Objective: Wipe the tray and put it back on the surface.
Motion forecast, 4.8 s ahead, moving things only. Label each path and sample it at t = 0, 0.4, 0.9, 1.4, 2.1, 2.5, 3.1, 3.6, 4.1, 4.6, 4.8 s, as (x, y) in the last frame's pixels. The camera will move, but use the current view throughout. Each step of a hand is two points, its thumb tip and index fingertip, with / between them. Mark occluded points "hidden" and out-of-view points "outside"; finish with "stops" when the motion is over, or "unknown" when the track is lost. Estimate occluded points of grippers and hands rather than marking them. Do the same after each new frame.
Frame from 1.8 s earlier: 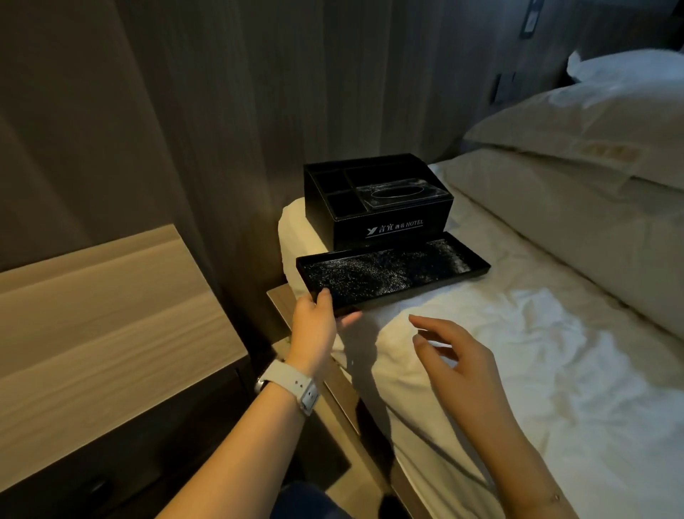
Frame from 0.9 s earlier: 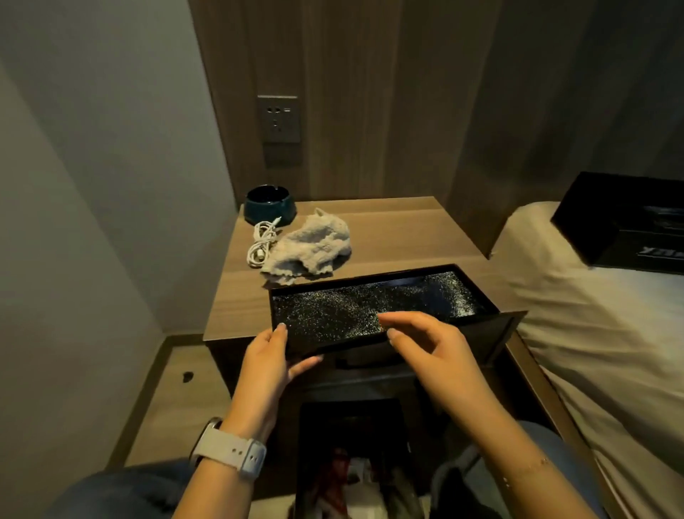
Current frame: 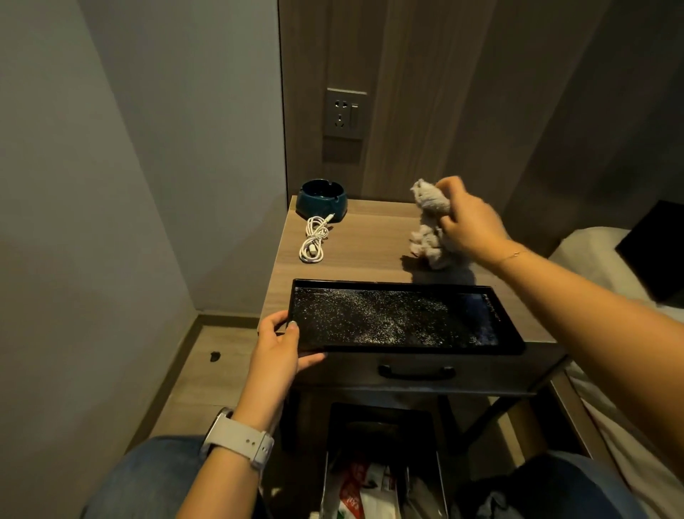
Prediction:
black rectangular tray: (401, 318) (402, 319) (400, 319) (420, 301) (427, 297) (413, 301) (427, 297) (414, 295) (424, 293) (426, 286) (419, 289)
beige cleaning cloth: (433, 227) (516, 269) (498, 275) (498, 269) (384, 286) (436, 283) (389, 283) (466, 271) (385, 280) (363, 294) (377, 280)
left hand: (292, 320)/(290, 309) (294, 316)/(284, 307) (296, 283)/(305, 272) (320, 274)/(328, 268) (322, 281)/(327, 273) (324, 281)/(324, 276) (321, 281)/(322, 279) (323, 280)/(323, 272) (316, 277)/(322, 280) (318, 277)/(321, 270) (314, 277)/(325, 270)
right hand: (445, 215)/(438, 194) (476, 268)/(485, 289) (489, 272)/(505, 274) (504, 252)/(489, 243) (331, 277)/(341, 268) (405, 270)/(413, 262) (338, 275)/(340, 266) (437, 255)/(443, 250) (333, 282)/(332, 288) (350, 277)/(332, 274) (336, 289)/(316, 277)

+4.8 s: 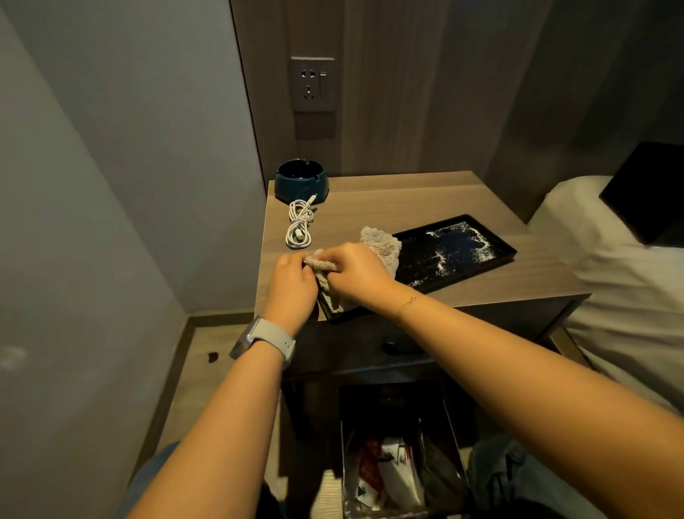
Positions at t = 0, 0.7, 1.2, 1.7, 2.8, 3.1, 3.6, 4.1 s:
black rectangular tray: (417, 261) (417, 248) (414, 240) (411, 259) (403, 264) (422, 257) (386, 269) (398, 259)
beige cleaning cloth: (372, 257) (360, 263) (362, 275) (392, 243) (459, 248) (386, 260) (426, 248) (419, 246)
left hand: (306, 263)/(317, 254) (353, 315)/(312, 237) (355, 314)/(319, 244) (353, 313)/(319, 243) (314, 267)/(315, 254) (312, 268)/(321, 261) (312, 269)/(316, 254) (312, 269)/(315, 258)
right hand: (331, 272)/(308, 262) (337, 267)/(337, 275) (341, 268)/(330, 277) (378, 285)/(369, 291) (428, 252)/(433, 259) (324, 269)/(328, 274) (384, 239)/(390, 236) (372, 245)/(376, 238)

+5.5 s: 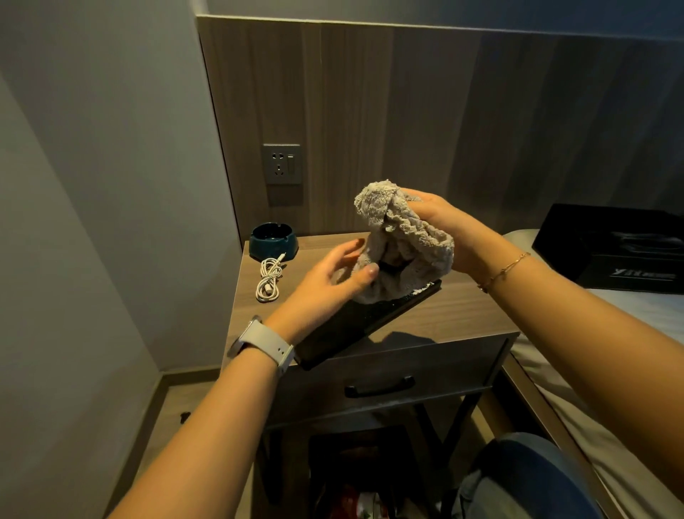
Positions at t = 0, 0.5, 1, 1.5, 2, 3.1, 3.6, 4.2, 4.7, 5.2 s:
black rectangular tray: (358, 317) (358, 317) (358, 317) (358, 317) (358, 317) (358, 317) (358, 317) (358, 317) (358, 299) (355, 304)
beige cleaning cloth: (401, 246) (387, 292) (413, 322) (409, 332) (385, 393) (353, 437) (355, 451) (363, 416) (346, 338) (329, 354)
left hand: (375, 267)/(372, 242) (344, 269)/(339, 263) (370, 276)/(381, 282) (389, 304)/(379, 275) (371, 323)/(373, 324) (306, 390)/(324, 395) (347, 424)/(334, 413) (349, 367)/(351, 373) (267, 310)/(275, 307) (267, 311)/(278, 316)
right hand: (382, 209)/(367, 201) (444, 249)/(428, 248) (430, 271)/(419, 277) (409, 303)/(403, 299) (376, 369)/(364, 365) (382, 439)/(367, 420) (366, 450)/(378, 383) (371, 374)/(372, 361) (296, 322)/(303, 318) (286, 324)/(283, 326)

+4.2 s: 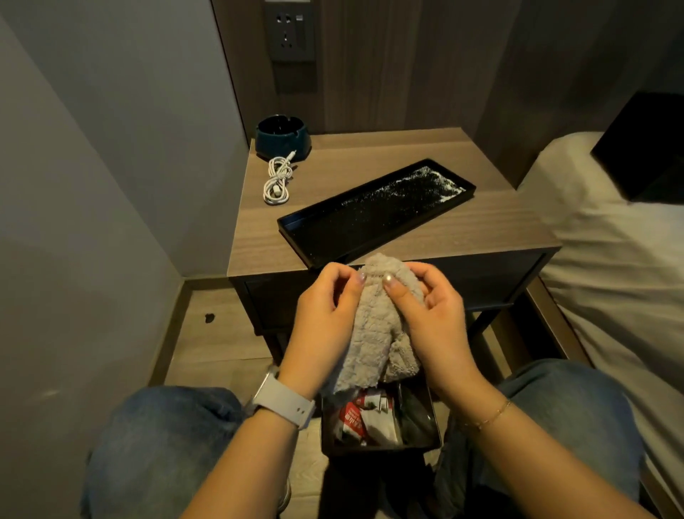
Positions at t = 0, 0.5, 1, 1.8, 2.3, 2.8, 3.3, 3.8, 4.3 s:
black rectangular tray: (377, 210) (381, 205) (380, 210) (396, 220) (365, 216) (370, 194) (372, 197) (363, 216) (371, 202)
beige cleaning cloth: (376, 323) (361, 247) (342, 262) (359, 277) (433, 239) (388, 254) (372, 266) (396, 215) (340, 257)
left hand: (363, 273)/(366, 280) (275, 213)/(284, 211) (275, 215)/(288, 221) (285, 211)/(295, 211) (286, 209)/(295, 211) (291, 212)/(300, 207) (290, 215)/(300, 212) (289, 212)/(299, 210) (281, 224)/(294, 223)
right hand: (388, 281)/(391, 268) (307, 226)/(315, 223) (297, 228)/(293, 231) (321, 256)/(293, 256) (387, 203)/(376, 201) (348, 214)/(342, 208) (312, 224)/(314, 228) (393, 178)/(391, 176) (301, 221)/(301, 209)

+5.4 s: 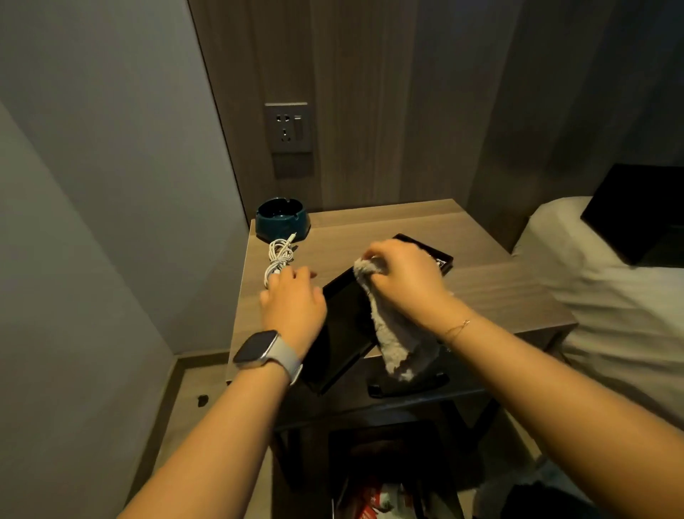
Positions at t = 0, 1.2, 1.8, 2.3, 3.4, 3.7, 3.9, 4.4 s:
black rectangular tray: (358, 308) (357, 313) (354, 322) (361, 314) (336, 332) (340, 338) (347, 340) (348, 342)
beige cleaning cloth: (398, 330) (396, 310) (387, 311) (412, 290) (422, 361) (409, 364) (439, 328) (413, 360)
left hand: (315, 283)/(311, 272) (332, 284)/(331, 281) (324, 288)/(332, 279) (327, 290)/(330, 284) (352, 275)/(342, 271) (338, 281)/(337, 278) (346, 277)/(341, 277) (347, 278)/(340, 278)
right hand: (373, 269)/(363, 256) (381, 268)/(377, 263) (351, 289)/(351, 288) (405, 247)/(404, 248) (381, 295)/(375, 295) (357, 319)/(352, 299) (401, 280)/(400, 274) (386, 307)/(385, 304)

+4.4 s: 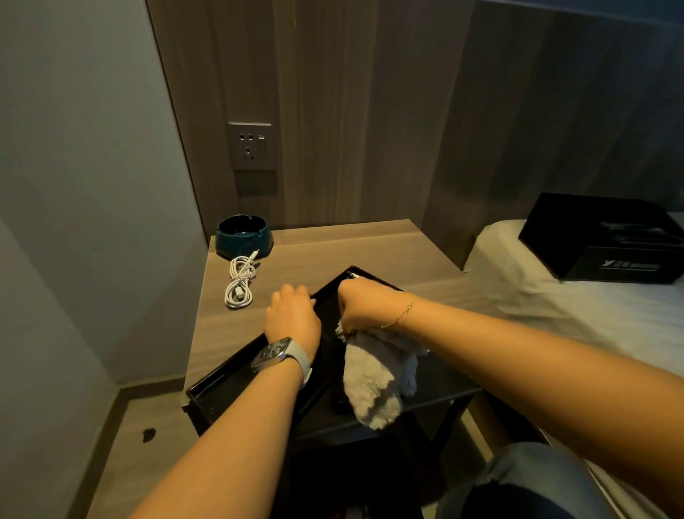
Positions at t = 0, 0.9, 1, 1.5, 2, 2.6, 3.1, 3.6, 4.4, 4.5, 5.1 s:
black rectangular tray: (312, 358) (311, 356) (311, 352) (315, 345) (315, 326) (319, 363) (298, 456) outside (298, 464) (302, 480) (296, 510)
beige cleaning cloth: (376, 372) (368, 358) (359, 381) (427, 322) (455, 359) (480, 439) (455, 518) outside (461, 512) stops
left hand: (311, 294)/(304, 294) (309, 294)/(304, 294) (308, 294)/(302, 294) (309, 292)/(304, 292) (341, 283)/(344, 276) (364, 313)/(373, 307) (288, 469)/(291, 463) (278, 506)/(262, 467) (333, 463)/(350, 447) (333, 475)/(349, 461) (326, 490)/(339, 475)
right hand: (350, 322)/(349, 318) (342, 301)/(346, 307) (334, 322)/(333, 326) (423, 270)/(419, 270) (445, 303)/(437, 281) (440, 345)/(424, 358) (413, 416)/(407, 424) (387, 458)/(399, 475) (406, 468)/(408, 465) (408, 466)/(410, 461) (406, 468)/(406, 459)

